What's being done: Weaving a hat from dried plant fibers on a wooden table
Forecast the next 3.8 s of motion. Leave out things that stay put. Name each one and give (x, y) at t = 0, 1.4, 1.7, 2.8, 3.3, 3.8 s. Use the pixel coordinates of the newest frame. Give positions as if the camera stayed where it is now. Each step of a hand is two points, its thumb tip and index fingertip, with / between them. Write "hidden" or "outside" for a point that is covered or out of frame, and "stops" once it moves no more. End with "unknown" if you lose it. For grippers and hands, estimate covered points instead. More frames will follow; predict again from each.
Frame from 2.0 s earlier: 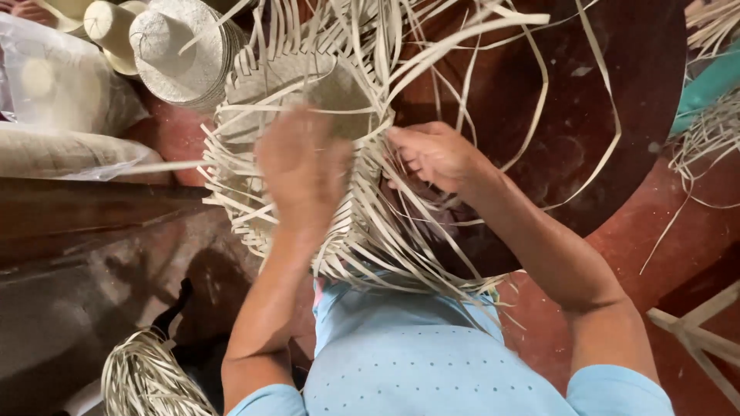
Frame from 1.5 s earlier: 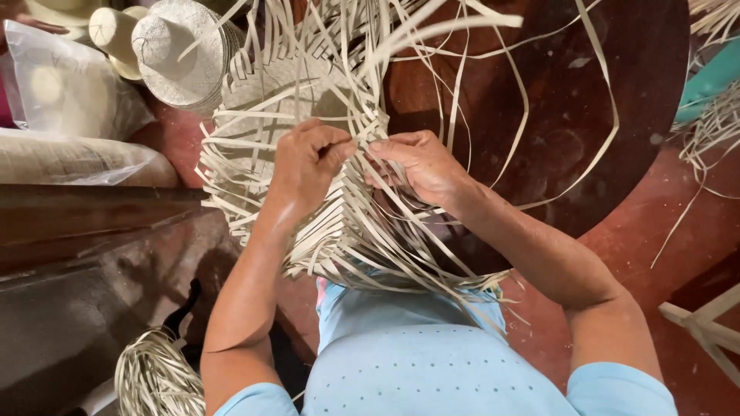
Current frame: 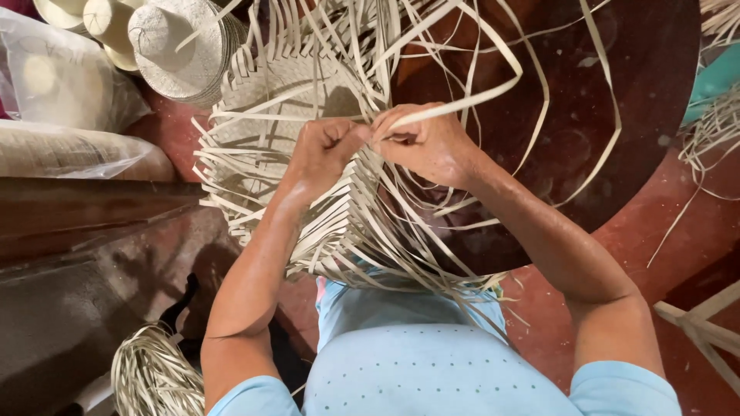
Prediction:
left hand: (364, 138)/(361, 156) (369, 136)/(373, 142) (362, 130)/(358, 147) (378, 150)/(368, 149) (370, 131)/(371, 141) (370, 131)/(355, 152)
right hand: (379, 147)/(372, 143) (377, 125)/(368, 111) (382, 166)/(397, 164) (397, 131)/(388, 131) (379, 122)/(374, 115) (391, 167)/(394, 158)

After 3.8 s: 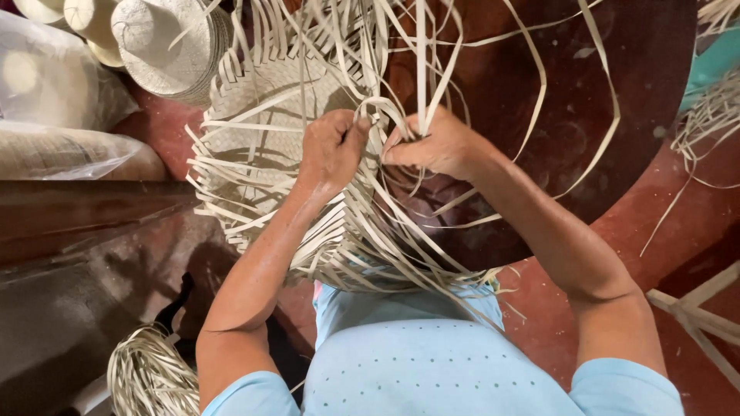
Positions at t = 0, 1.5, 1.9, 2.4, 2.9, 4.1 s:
left hand: (366, 128)/(351, 151) (367, 131)/(362, 143) (369, 136)/(355, 150) (372, 131)/(363, 141) (375, 126)/(376, 131) (369, 133)/(362, 153)
right hand: (389, 166)/(391, 156) (374, 113)/(376, 106) (387, 127)/(389, 124) (450, 161)/(478, 100) (392, 185)/(407, 165) (404, 197)/(403, 196)

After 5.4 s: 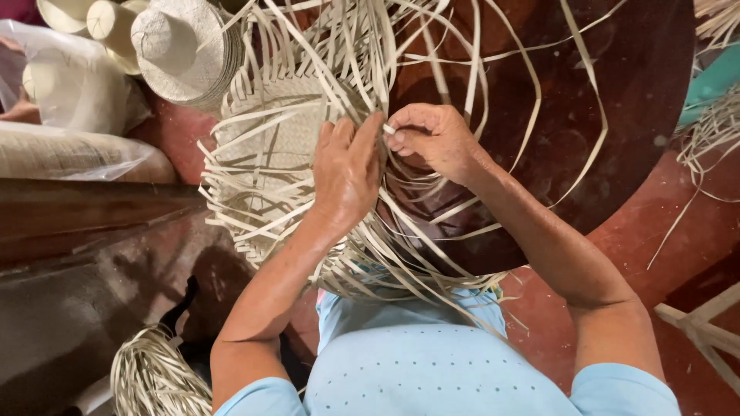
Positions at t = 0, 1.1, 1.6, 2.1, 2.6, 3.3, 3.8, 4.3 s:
partly woven straw hat: (303, 162) (300, 161) (301, 163) (301, 162) (297, 167) (297, 168) (428, 84) (394, 130)
left hand: (373, 142)/(383, 121) (374, 170)/(357, 168) (384, 160)/(389, 160) (356, 148)/(345, 151) (347, 159)/(344, 158) (362, 174)/(361, 173) (470, 125)/(471, 149) (445, 160)/(453, 154)
right hand: (393, 135)/(385, 129) (391, 146)/(385, 136) (385, 137)/(374, 134) (361, 160)/(369, 174) (367, 153)/(370, 158) (350, 139)/(363, 123) (511, 86)/(512, 76) (516, 125)/(512, 133)

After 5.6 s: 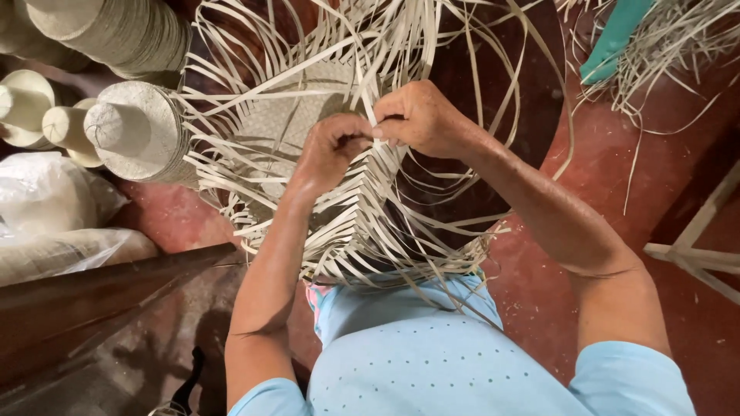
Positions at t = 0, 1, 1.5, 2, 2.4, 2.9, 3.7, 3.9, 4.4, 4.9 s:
left hand: (368, 150)/(377, 141) (383, 143)/(388, 149) (384, 145)/(385, 151) (381, 140)/(383, 142) (383, 153)/(377, 159) (385, 141)/(380, 149) (389, 138)/(383, 149) (385, 141)/(377, 153) (381, 142)/(377, 152) (384, 146)/(377, 159)
right hand: (381, 130)/(375, 134) (396, 154)/(404, 155) (398, 167)/(404, 174) (395, 163)/(400, 169) (403, 123)/(383, 117) (385, 132)/(382, 124) (392, 168)/(397, 157) (414, 162)/(417, 157) (401, 158)/(402, 155) (410, 114)/(403, 116)

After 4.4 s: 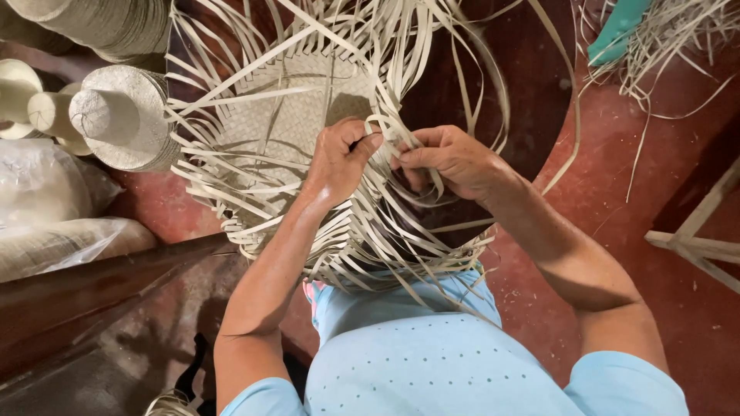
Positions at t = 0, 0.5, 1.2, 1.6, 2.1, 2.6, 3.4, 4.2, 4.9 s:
right hand: (397, 157)/(398, 153) (406, 112)/(398, 115) (389, 165)/(395, 151) (393, 173)/(400, 165) (395, 153)/(406, 164) (404, 129)/(394, 127) (378, 107)/(377, 102) (455, 140)/(457, 131) (415, 206)/(415, 197)

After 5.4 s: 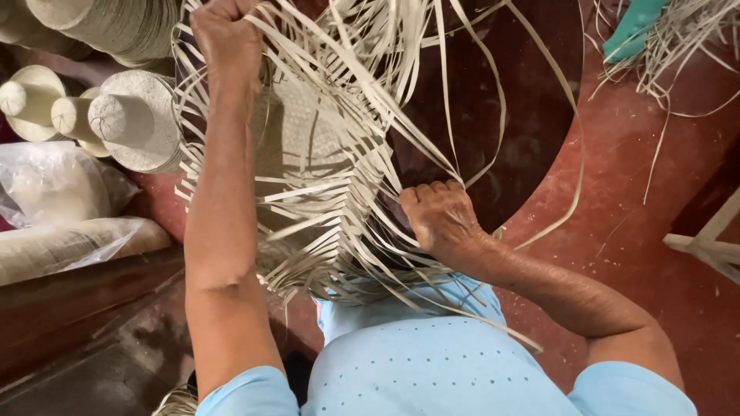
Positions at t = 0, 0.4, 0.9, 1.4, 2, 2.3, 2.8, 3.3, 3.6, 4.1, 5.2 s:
partly woven straw hat: (306, 156) (301, 162) (296, 164) (298, 165) (290, 167) (289, 169) (292, 176) (285, 176) (284, 170) (282, 171) (277, 181)
left hand: (254, 27)/(278, 10) (278, 129)/(182, 76) (358, 136)/(354, 139) (383, 152)/(347, 149) (380, 157)/(377, 132) (382, 180)/(372, 165) (71, 255)/(98, 270) (355, 162)/(332, 143) (338, 159)/(332, 165) (334, 164)/(328, 157) (339, 164)/(338, 155)
right hand: (409, 201)/(412, 206) (391, 201)/(407, 207) (387, 200)/(396, 211) (386, 148)/(369, 126) (381, 152)/(373, 156) (375, 160)/(369, 170) (383, 157)/(380, 164) (364, 160)/(374, 177) (354, 161)/(365, 164) (347, 166)/(354, 171) (333, 154)/(342, 160)

